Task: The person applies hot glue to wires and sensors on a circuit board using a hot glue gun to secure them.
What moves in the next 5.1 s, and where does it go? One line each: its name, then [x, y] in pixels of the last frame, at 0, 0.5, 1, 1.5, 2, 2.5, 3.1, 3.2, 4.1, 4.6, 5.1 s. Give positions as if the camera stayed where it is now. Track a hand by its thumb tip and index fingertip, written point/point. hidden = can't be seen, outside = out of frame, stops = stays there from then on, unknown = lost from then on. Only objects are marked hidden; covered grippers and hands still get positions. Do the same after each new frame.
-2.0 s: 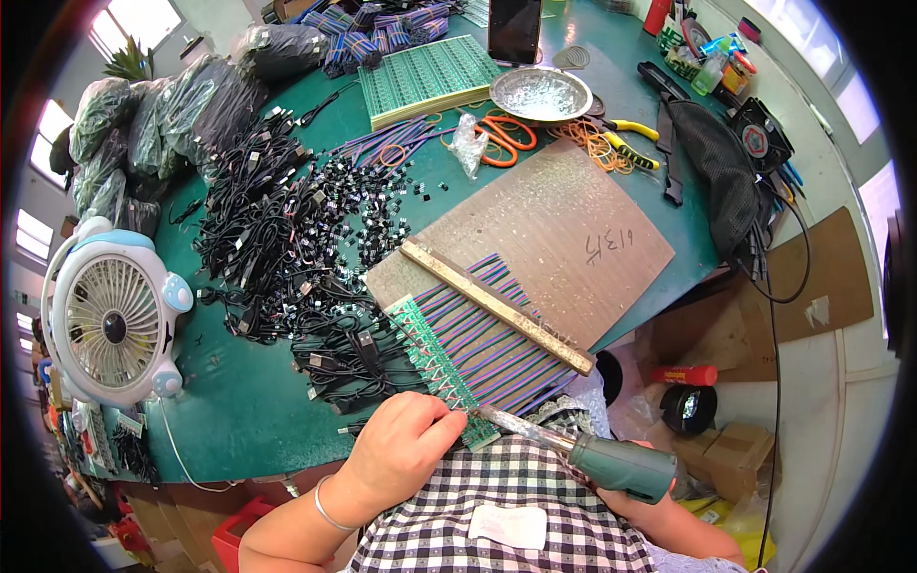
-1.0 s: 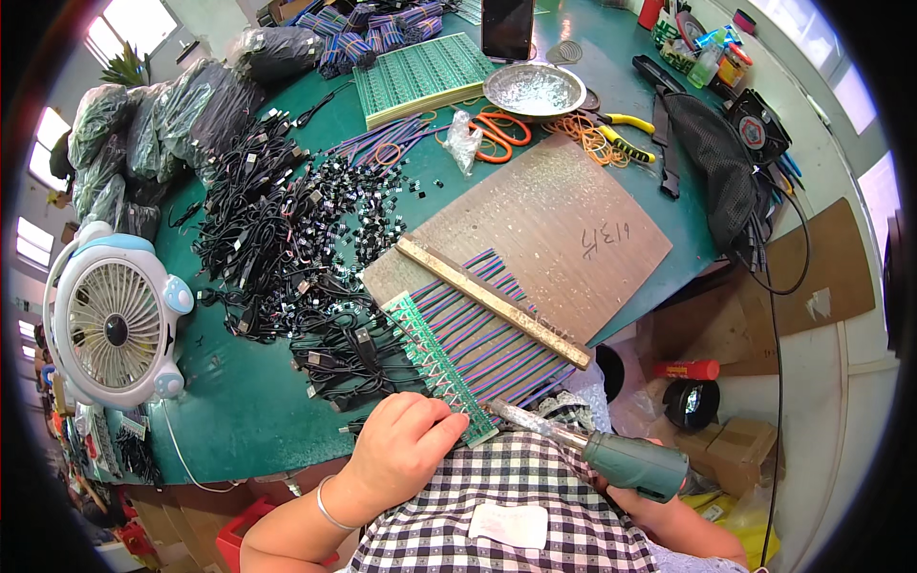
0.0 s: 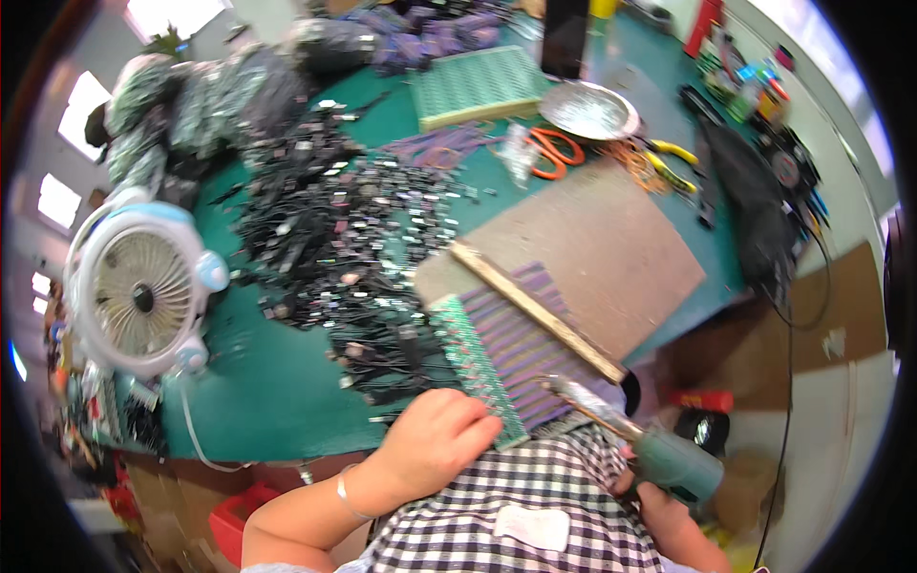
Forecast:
green gun-shaped tool with metal barrel: [665, 458] [677, 436] [666, 442] [593, 372] [559, 377] [595, 359] [566, 362] [566, 363] [641, 399] [653, 474] [644, 484]
black USB cable: hidden [337, 245] [258, 221] [504, 417] [508, 427] [502, 420] hidden hidden [486, 411] [384, 407] [401, 407]
left hand: [480, 440]/[497, 425] [341, 267]/[339, 256] [249, 205]/[252, 206] [513, 430]/[508, 411] [519, 443]/[512, 420] [499, 427]/[501, 420] [501, 434]/[514, 434] [499, 436]/[512, 435] [464, 415]/[480, 408] [484, 428]/[486, 422] [482, 436]/[493, 433]
right hand: [625, 489]/[623, 471] [652, 466]/[650, 426] [638, 474]/[639, 429] [543, 432]/[545, 402] [528, 433]/[532, 408] [546, 424]/[549, 409] [529, 426]/[533, 412] [528, 428]/[533, 413] [591, 450]/[584, 435] [628, 509]/[629, 468] [616, 508]/[617, 486]

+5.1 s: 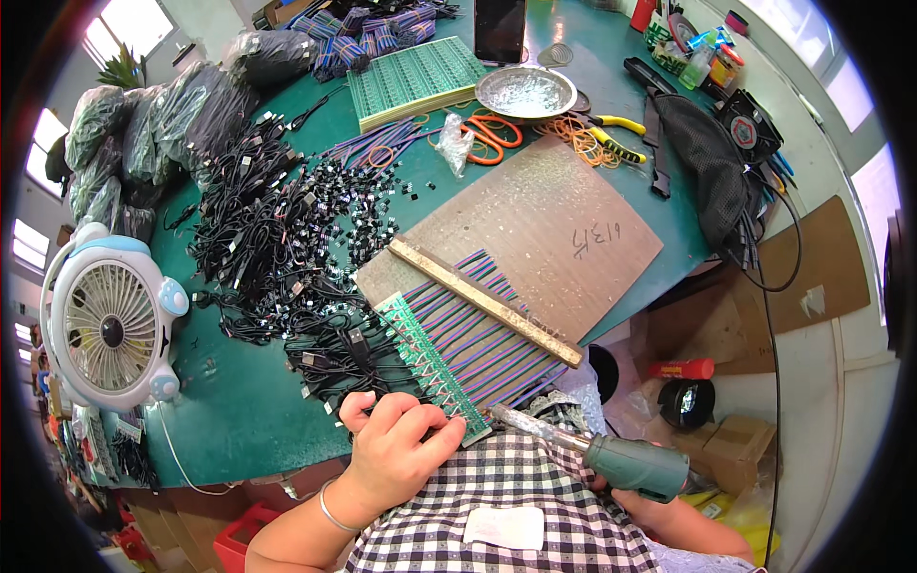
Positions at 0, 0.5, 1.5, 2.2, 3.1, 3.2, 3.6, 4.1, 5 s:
green gun-shaped tool with metal barrel: [625, 464] [613, 469] [630, 464] [610, 473] [653, 398] [650, 401] [644, 413] [649, 434] [631, 459]
black USB cable: [361, 411] [361, 410] [366, 407] [355, 415] [396, 438] [396, 438] [396, 438] [396, 438] hidden
black USB cable: hidden hidden hidden hidden hidden [263, 201] [202, 196] [343, 345] [354, 407]
left hand: [444, 433]/[454, 429] [442, 433]/[456, 428] [445, 434]/[454, 428] [447, 439]/[456, 433] [311, 262]/[305, 253] [276, 208]/[267, 202] [189, 170]/[188, 166] [331, 305]/[336, 301] [432, 449]/[462, 431]
right hand: [598, 491]/[596, 469] [591, 501]/[597, 458] [604, 495]/[605, 463] [590, 504]/[599, 462] [634, 436]/[632, 394] [633, 437]/[630, 395] [622, 453]/[611, 408] [623, 469]/[620, 423] [605, 487]/[603, 467]

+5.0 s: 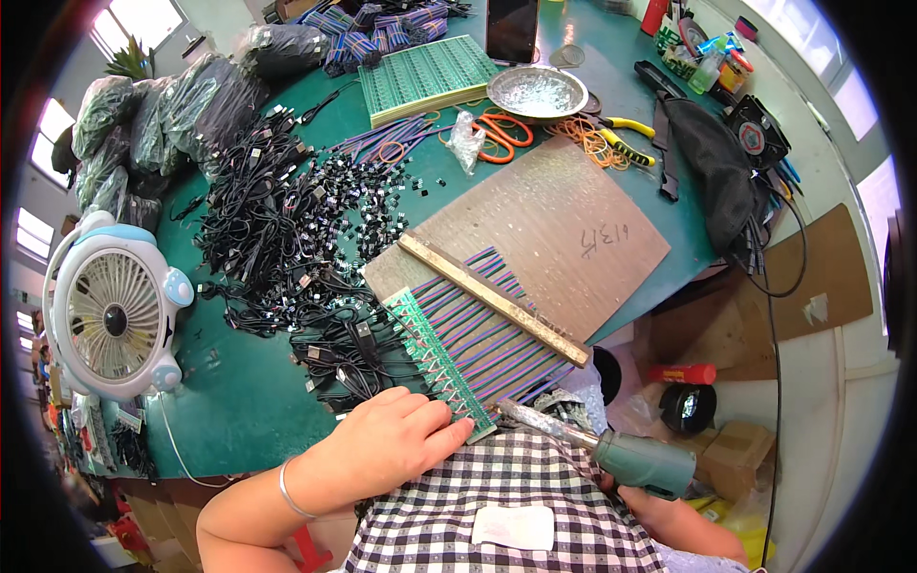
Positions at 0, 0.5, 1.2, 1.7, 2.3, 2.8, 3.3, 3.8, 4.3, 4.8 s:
green gun-shaped tool with metal barrel: [633, 460] [622, 468] [655, 448] [664, 426] [681, 425] [642, 461] [626, 466] [641, 462] [639, 463] [631, 463]
black USB cable: [358, 401] [357, 398] [356, 399] [351, 400] [356, 404] [364, 421] [360, 424] [361, 424] [361, 422] [363, 415]
left hand: [436, 445]/[466, 427] [436, 449]/[464, 426] [438, 457]/[462, 426] [439, 444]/[459, 427] [437, 452]/[450, 438] [455, 443]/[466, 431] stops
right hand: [606, 487]/[605, 467] [599, 492]/[609, 462] [618, 481]/[619, 454] [646, 463]/[626, 418] [660, 461]/[651, 402] [613, 489]/[611, 465] stops

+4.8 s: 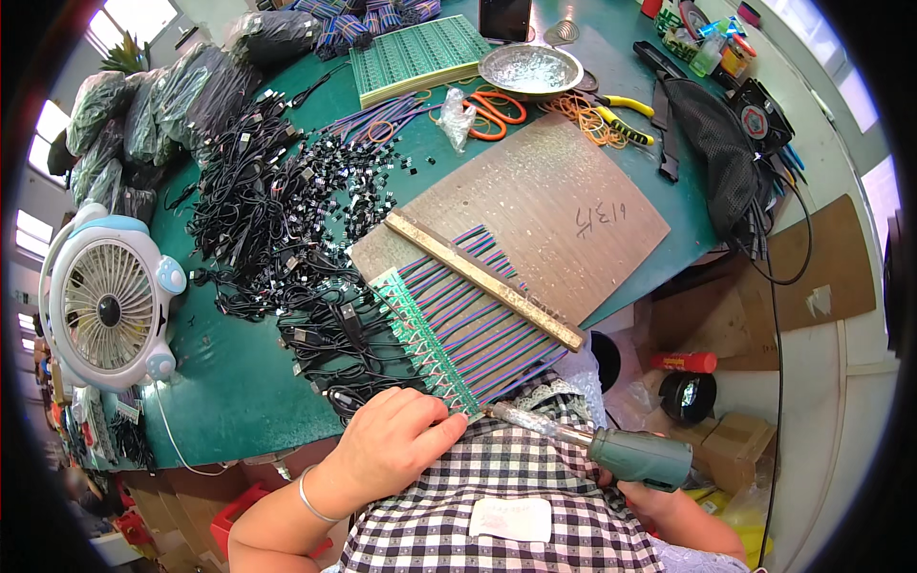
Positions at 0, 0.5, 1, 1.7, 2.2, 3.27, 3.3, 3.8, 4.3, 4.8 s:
green gun-shaped tool with metal barrel: [628, 454] [624, 456] [626, 459] [650, 433] [625, 281] [611, 203] [611, 204] [596, 197] [617, 199] [617, 189]
green circuit board strip with ribbon wires: [426, 344] [425, 343] [424, 343] [426, 344] [425, 344] [431, 345] [432, 347] [425, 353] [409, 361] [256, 359]
long brass-colored bar: [484, 279] [484, 279] [484, 279] [484, 279] [475, 272] [532, 210] stops
left hand: [443, 434]/[456, 419] [439, 436]/[456, 423] [441, 434]/[457, 423] [441, 435]/[460, 423] [441, 436]/[455, 418] [380, 323]/[377, 305] [385, 315]/[382, 293] [394, 302]/[379, 273] [377, 320]/[381, 304] [183, 304]/[191, 276]
right hand: [605, 485]/[604, 453] [599, 483]/[601, 456] [604, 487]/[613, 445] [626, 462]/[617, 437] [620, 338]/[575, 275] [603, 226]/[589, 184] [600, 228]/[586, 182] [591, 230]/[574, 184] [618, 218]/[593, 173] [613, 220]/[589, 172]

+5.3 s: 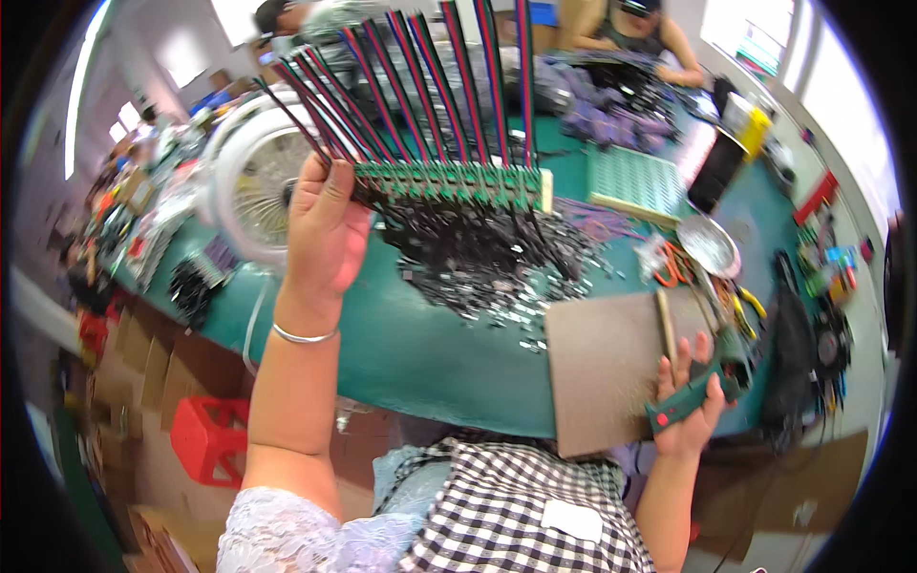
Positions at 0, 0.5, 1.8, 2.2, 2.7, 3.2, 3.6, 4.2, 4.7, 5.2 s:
green gun-shaped tool with metal barrel: [722, 365] [731, 365] [785, 369] [763, 328] [752, 325] stops
green circuit board strip with ribbon wires: [441, 183] [145, 298] [212, 256] stops
small clear plastic bag: [651, 258] [651, 258] [651, 258] [651, 258] [651, 258] [654, 261] [657, 261] [712, 302] stops
left hand: [350, 159]/[357, 142] [106, 278]/[106, 264] [256, 231]/[256, 209] [573, 252]/[583, 210] [600, 242]/[588, 205] [591, 238]/[592, 231] [656, 268]/[662, 257] [591, 283]/[604, 259] [542, 337]/[561, 303] [521, 340]/[537, 312]
right hand: [717, 377]/[709, 341] [725, 374]/[719, 342] [789, 380]/[770, 360] [778, 321]/[750, 320] [763, 320]/[740, 358] [649, 278]/[657, 247] [661, 269]/[670, 256] [663, 285]/[665, 263] [568, 264]/[594, 238] [568, 255]/[573, 233]

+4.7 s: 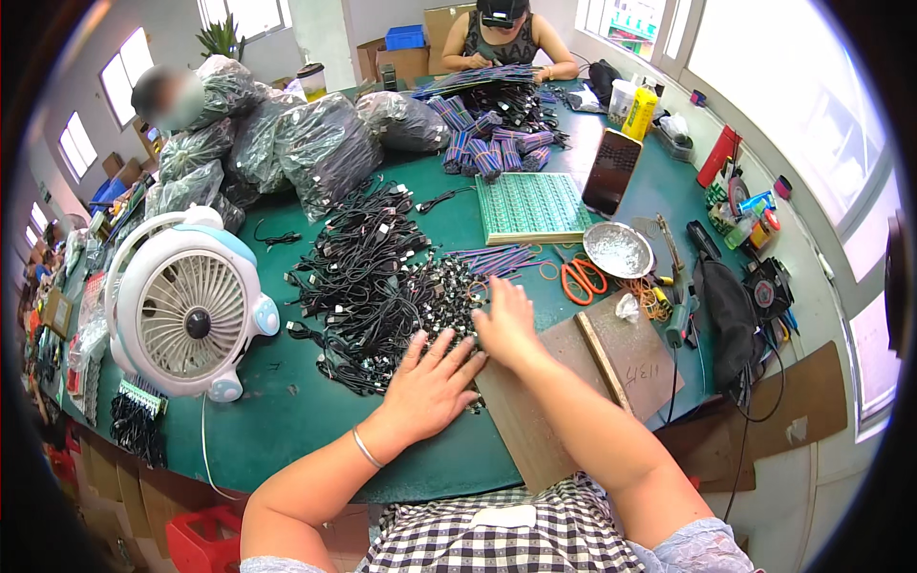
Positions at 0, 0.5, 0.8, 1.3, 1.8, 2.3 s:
pile of small black sensors: [447, 327] [446, 348] [447, 342] [440, 341] [424, 345] [424, 345]
left hand: [472, 393]/[479, 356] [453, 404]/[459, 375] [467, 396]/[469, 382] [487, 385]/[496, 347] [475, 406]/[480, 388] [228, 430]/[215, 423]
right hand: [476, 311]/[495, 276] [473, 307]/[472, 283] [496, 346]/[488, 325] [509, 339]/[505, 325] [539, 471]/[529, 422] [499, 408]/[492, 377]

